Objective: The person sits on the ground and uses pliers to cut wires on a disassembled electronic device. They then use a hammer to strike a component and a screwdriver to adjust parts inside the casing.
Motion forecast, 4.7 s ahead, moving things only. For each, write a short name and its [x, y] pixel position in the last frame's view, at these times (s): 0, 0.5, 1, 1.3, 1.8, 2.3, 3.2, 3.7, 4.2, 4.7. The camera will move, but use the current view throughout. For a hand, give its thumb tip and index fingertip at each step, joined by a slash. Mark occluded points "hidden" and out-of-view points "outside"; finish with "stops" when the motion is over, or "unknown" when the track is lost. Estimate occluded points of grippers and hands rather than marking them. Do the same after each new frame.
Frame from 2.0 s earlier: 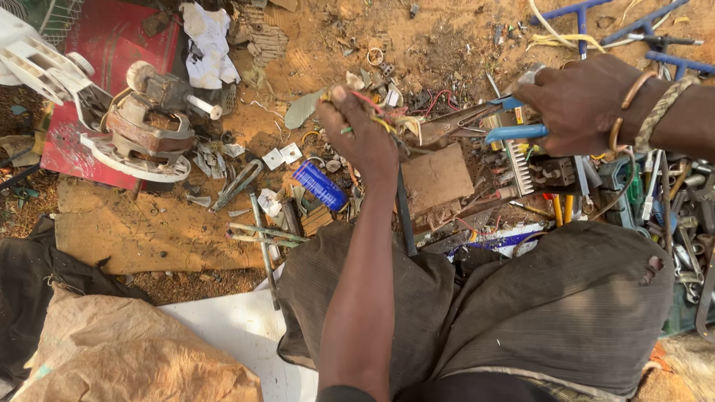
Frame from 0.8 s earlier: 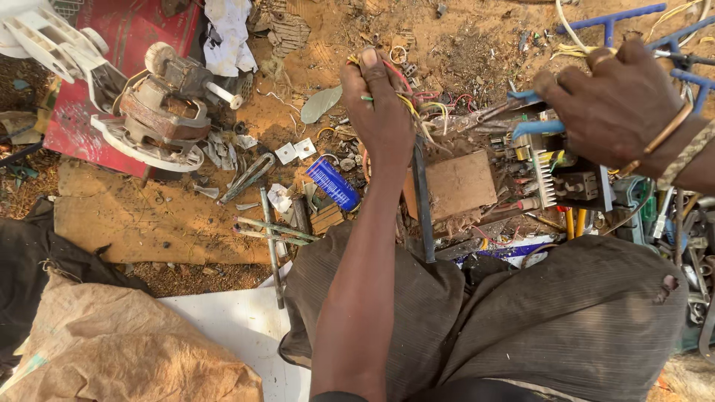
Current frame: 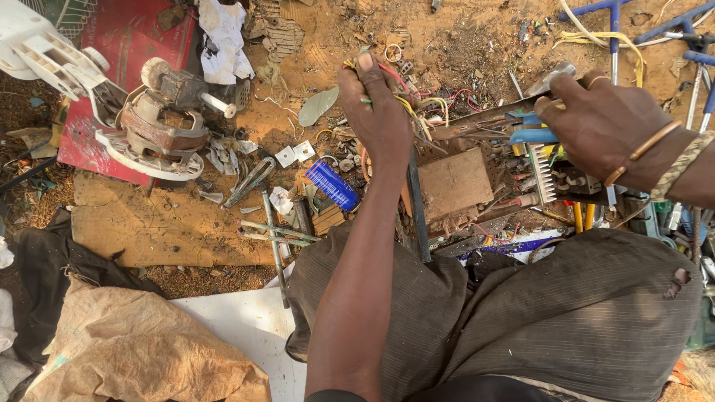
blue-handled cutting pliers: [508, 126] [495, 117] [503, 87] [679, 72] [501, 223] [462, 231] [442, 213] [443, 243] [535, 243] [657, 257]
bundle of colored wires: [397, 92] [407, 108] [404, 109] [374, 96] [438, 84] [421, 101] [415, 113] [338, 103] outside outside
left hand: [366, 60]/[383, 76] [382, 86]/[391, 97] [379, 88]/[389, 99] [337, 71]/[355, 77] [431, 42]/[441, 53] [425, 57]/[433, 72] [422, 71]/[432, 85] [319, 30]/[352, 43] outside [365, 297]/[360, 293]
right hand: [555, 139]/[548, 108] [532, 122]/[553, 112] [557, 98]/[573, 93] [666, 141]/[662, 82] [530, 295]/[485, 219] [510, 289]/[434, 229] [481, 237]/[400, 249] [464, 312]/[413, 279] [530, 318]/[486, 263] [622, 324]/[604, 241]

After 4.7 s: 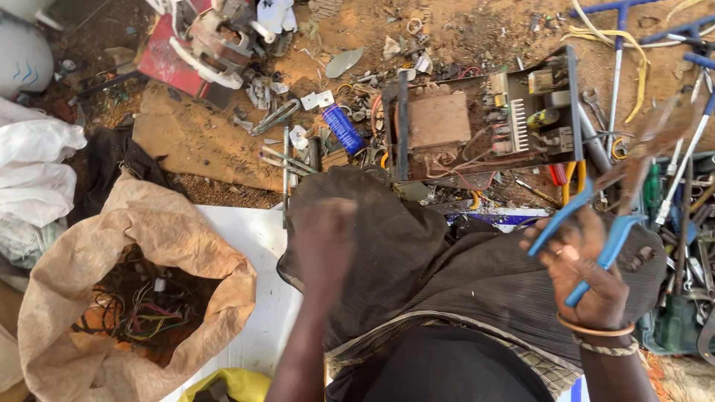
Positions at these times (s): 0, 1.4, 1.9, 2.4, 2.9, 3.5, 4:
blue-handled cutting pliers: [609, 203] [460, 105] [574, 173] [557, 72] [561, 83] [649, 105] [553, 266]
left hand: [348, 207]/[345, 204] [444, 130]/[440, 108] [454, 165]/[455, 145] [412, 111]/[387, 111] [409, 119]/[387, 118] [410, 108]/[376, 102] [497, 237]/[493, 225]
right hand: [567, 255]/[571, 196] [478, 125]/[485, 104] [543, 202]/[545, 156] [548, 94]/[586, 57] [571, 116]/[590, 71] [610, 110]/[672, 76] [546, 294]/[528, 256]

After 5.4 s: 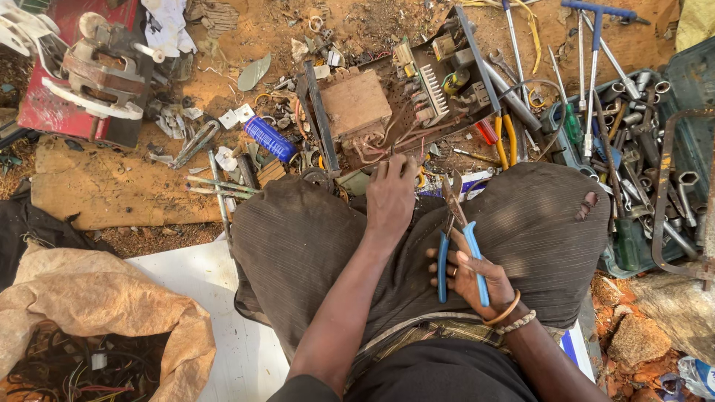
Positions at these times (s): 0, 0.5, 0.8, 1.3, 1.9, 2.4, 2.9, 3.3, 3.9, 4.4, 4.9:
blue-handled cutting pliers: [458, 226] [460, 224] [461, 221] [437, 178] [443, 215] [462, 178] [456, 181] [452, 171] [471, 160] [478, 154] [477, 161]
left hand: [411, 176]/[412, 164] [398, 170]/[406, 154] [417, 169]/[411, 150] [430, 168]/[428, 177] [386, 163]/[373, 160] [394, 167]/[382, 160] [384, 159]/[385, 161] [389, 162]/[370, 164] [414, 163]/[382, 158] [401, 151]/[401, 168] [410, 161]/[403, 170]
right hand: [465, 256]/[444, 227] [474, 250]/[442, 226] [457, 256]/[453, 222] [430, 201]/[438, 176] [442, 261]/[437, 232] [461, 212]/[471, 164] [455, 214]/[473, 170] [462, 204]/[467, 170] [489, 187]/[500, 155] [492, 168]/[506, 164] [486, 181]/[509, 168]

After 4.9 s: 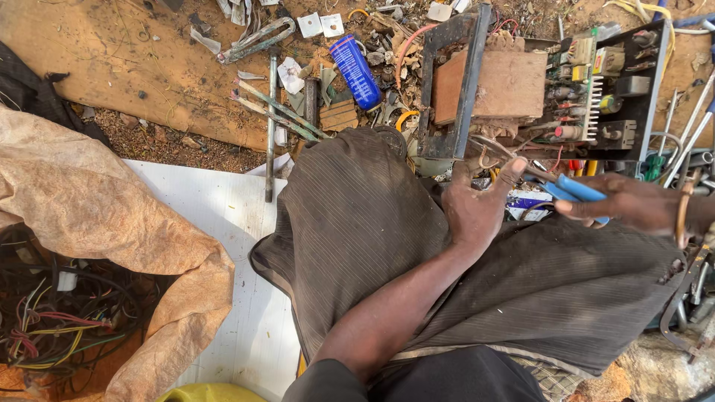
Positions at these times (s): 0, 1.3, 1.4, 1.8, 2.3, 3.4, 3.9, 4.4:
blue-handled cutting pliers: [550, 181] [519, 193] [518, 193] [504, 189] [519, 186] [505, 192] [529, 175] [545, 170]
left hand: [521, 166]/[491, 168] [565, 208]/[545, 210] [562, 210]/[539, 202] [545, 202]/[518, 190] [551, 212]/[545, 185] [509, 197]/[481, 195] [477, 157]/[470, 164] [523, 170]/[484, 168]
right hand: [562, 208]/[572, 198] [540, 236]/[523, 230] [532, 234]/[521, 218] [515, 222]/[504, 199] [529, 218]/[536, 192] [526, 221]/[501, 209] [542, 202]/[536, 172] [562, 198]/[567, 163]

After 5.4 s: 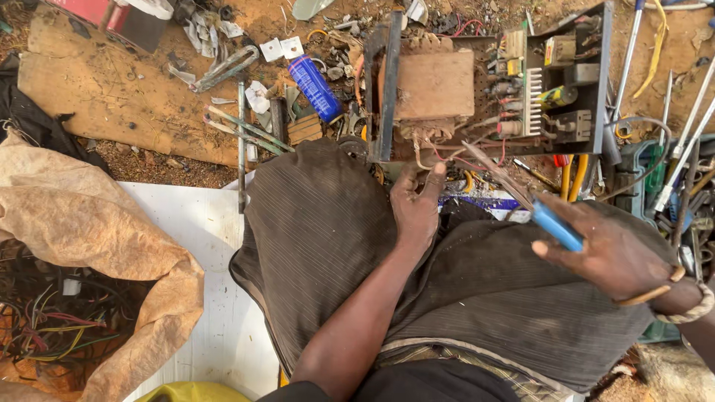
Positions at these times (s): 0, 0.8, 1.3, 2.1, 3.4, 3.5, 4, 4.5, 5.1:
blue-handled cutting pliers: [531, 204] [533, 163] [539, 183] [534, 154] [531, 141] [529, 140] [526, 153] [518, 168] [521, 193]
left hand: [444, 168]/[433, 156] [454, 166]/[451, 162] [440, 168]/[438, 152] [446, 163]/[442, 151] [607, 138]/[598, 117] [599, 145]/[597, 124] [596, 183]/[597, 164] [475, 206]/[471, 196] [470, 201]/[465, 195]
right hand: [536, 250]/[543, 198] [598, 200]/[598, 148] [545, 226]/[595, 176] [563, 187]/[601, 137] [615, 180]/[640, 141] [608, 182]/[634, 147] [606, 204]/[618, 171] [543, 206]/[588, 156] [534, 237]/[567, 201]

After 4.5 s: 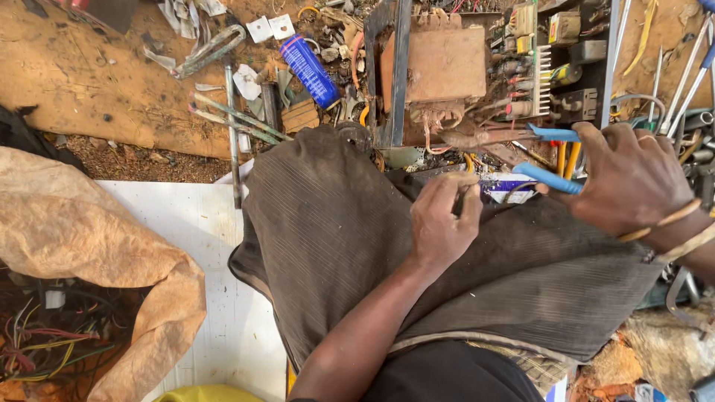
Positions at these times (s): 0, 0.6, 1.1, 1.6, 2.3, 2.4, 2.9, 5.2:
blue-handled cutting pliers: [520, 148] [522, 174] [489, 230] [465, 224] [461, 226] [462, 218] [489, 222] hidden
left hand: [482, 190]/[477, 180] [472, 184]/[466, 178] [431, 134]/[394, 127] [408, 143]/[395, 144] [459, 154]/[468, 137] [457, 155]/[466, 136] [423, 149]/[423, 144] unknown
right hand: [546, 186]/[588, 134] [537, 217]/[566, 180] [488, 278]/[446, 246] [465, 255]/[425, 248] [463, 247]/[438, 244] [461, 236]/[430, 235] [472, 262]/[450, 224] unknown

